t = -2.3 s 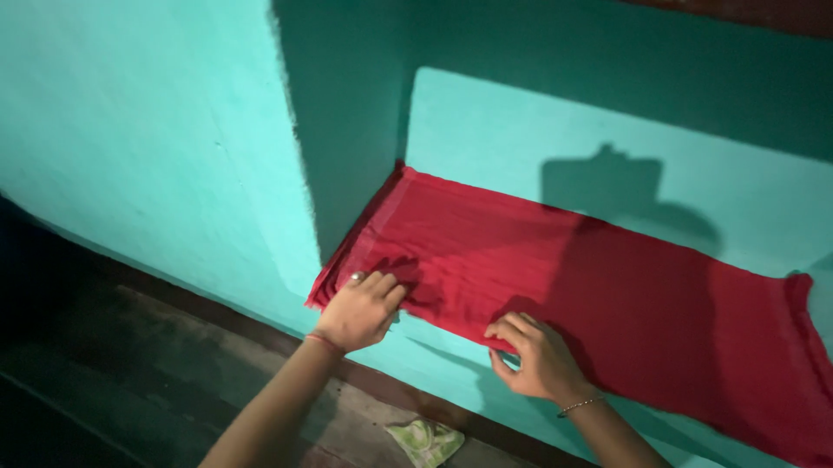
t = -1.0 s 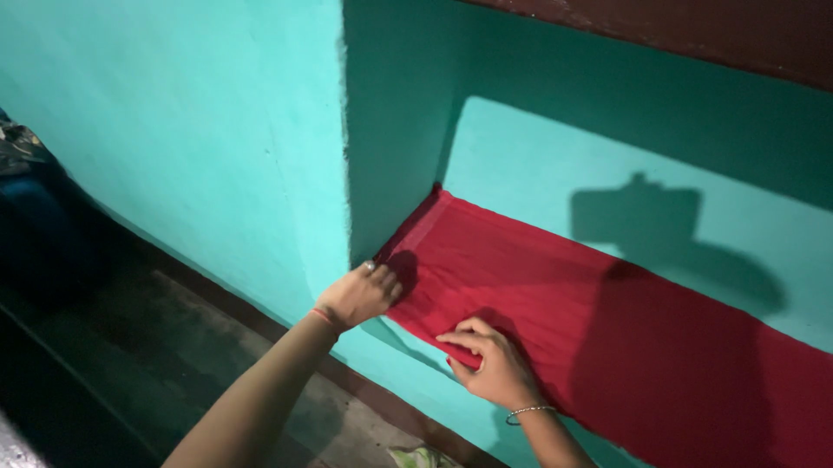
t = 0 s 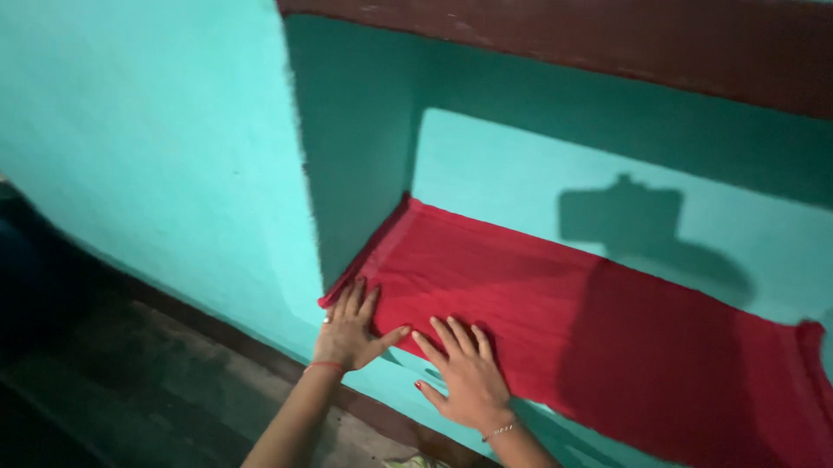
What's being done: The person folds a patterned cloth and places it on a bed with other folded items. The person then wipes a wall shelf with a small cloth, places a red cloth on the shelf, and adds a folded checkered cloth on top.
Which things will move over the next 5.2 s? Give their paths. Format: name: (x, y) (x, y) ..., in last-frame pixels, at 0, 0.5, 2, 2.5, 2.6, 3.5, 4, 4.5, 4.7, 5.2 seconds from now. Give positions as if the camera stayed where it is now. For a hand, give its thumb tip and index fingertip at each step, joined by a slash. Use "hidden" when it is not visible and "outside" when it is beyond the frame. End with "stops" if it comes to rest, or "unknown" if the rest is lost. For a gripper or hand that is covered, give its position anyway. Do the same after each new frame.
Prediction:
left hand: (406, 332)/(370, 283) (455, 319)/(440, 276) (536, 360)/(502, 313) (370, 430)/(330, 374) (307, 464)/(260, 403) unknown
right hand: (420, 381)/(420, 334) (535, 355)/(561, 331) (723, 426)/(765, 398) (687, 358)/(713, 341) (648, 348)/(669, 321) outside unknown

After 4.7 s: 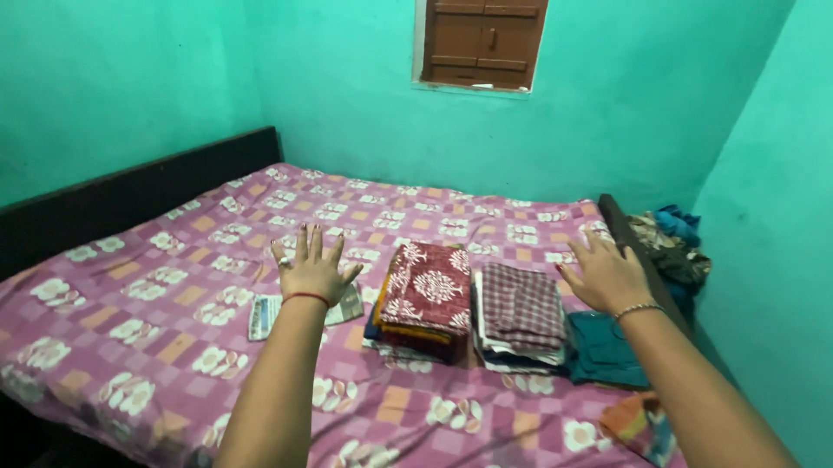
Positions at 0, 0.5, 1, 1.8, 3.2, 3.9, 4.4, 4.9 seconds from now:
folded maroon checkered cloth: (522, 306) (522, 306) (522, 306) (521, 299) (522, 287) (546, 258) (607, 305) outside
left hand: (357, 265)/(340, 234) (375, 269)/(363, 249) (408, 270)/(398, 256) (500, 288)/(487, 274) (499, 272)/(497, 263) (507, 244)/(509, 223) (564, 273)/(579, 255) (777, 377)/(803, 352)
right hand: (562, 269)/(572, 239) (539, 279)/(548, 261) (529, 311)/(538, 295) (544, 304)/(560, 294) (551, 290)/(553, 279) (579, 270)/(595, 254) (647, 330)/(677, 316) outside

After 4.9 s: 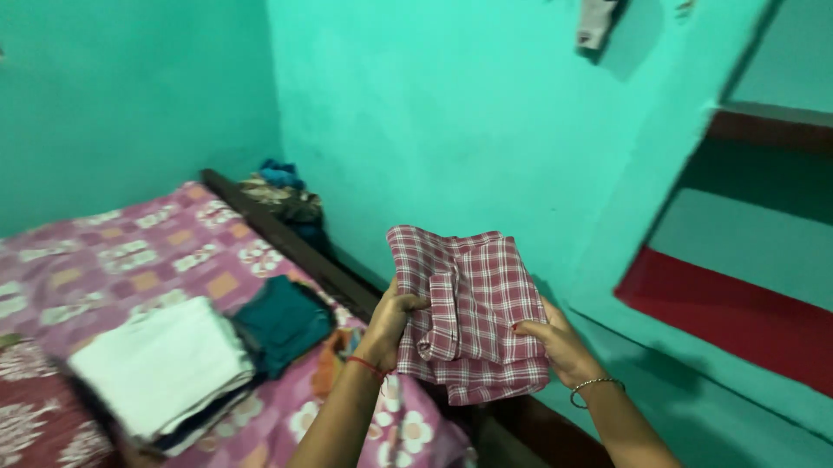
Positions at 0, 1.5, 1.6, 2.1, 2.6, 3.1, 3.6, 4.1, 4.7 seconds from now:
folded maroon checkered cloth: (466, 313) (725, 340) (732, 336) (728, 314) (690, 312) (683, 295) stops
left hand: (422, 304)/(425, 267) (693, 302)/(701, 288) (707, 302)/(708, 290) (708, 308)/(688, 270) (672, 302)/(664, 289) (696, 297)/(690, 283) (697, 292)/(689, 279) (700, 301)/(689, 284) (675, 303)/(665, 279)
right hand: (519, 325)/(525, 293) (784, 363)/(798, 349) (790, 356)/(800, 341) (785, 326)/(785, 305) (739, 334)/(764, 324) (702, 298)/(716, 286) (697, 301)/(707, 302) (705, 301)/(720, 285) (675, 302)/(674, 277)

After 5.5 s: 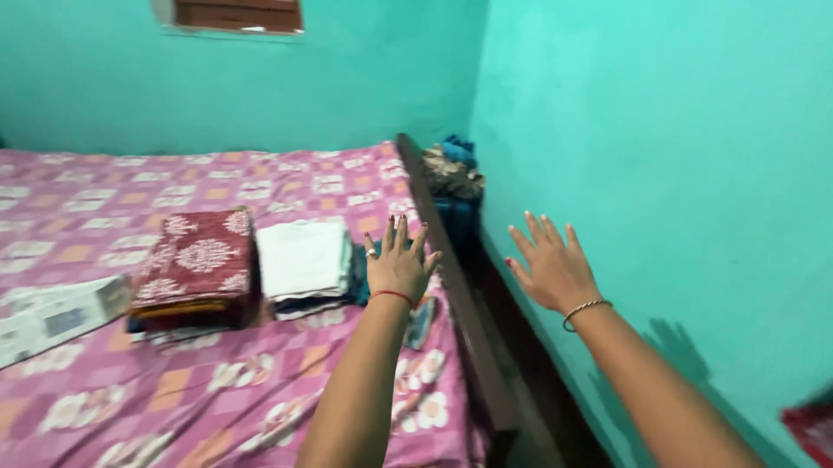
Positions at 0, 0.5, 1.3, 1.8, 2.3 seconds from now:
left hand: (437, 254)/(423, 224) (322, 248)/(306, 222) (273, 256)/(257, 245) (284, 262)/(268, 256) (291, 250)/(279, 254)
right hand: (512, 262)/(515, 226) (391, 229)/(396, 200) (354, 247)/(357, 233) (340, 263)/(350, 259) (334, 259)/(342, 261)

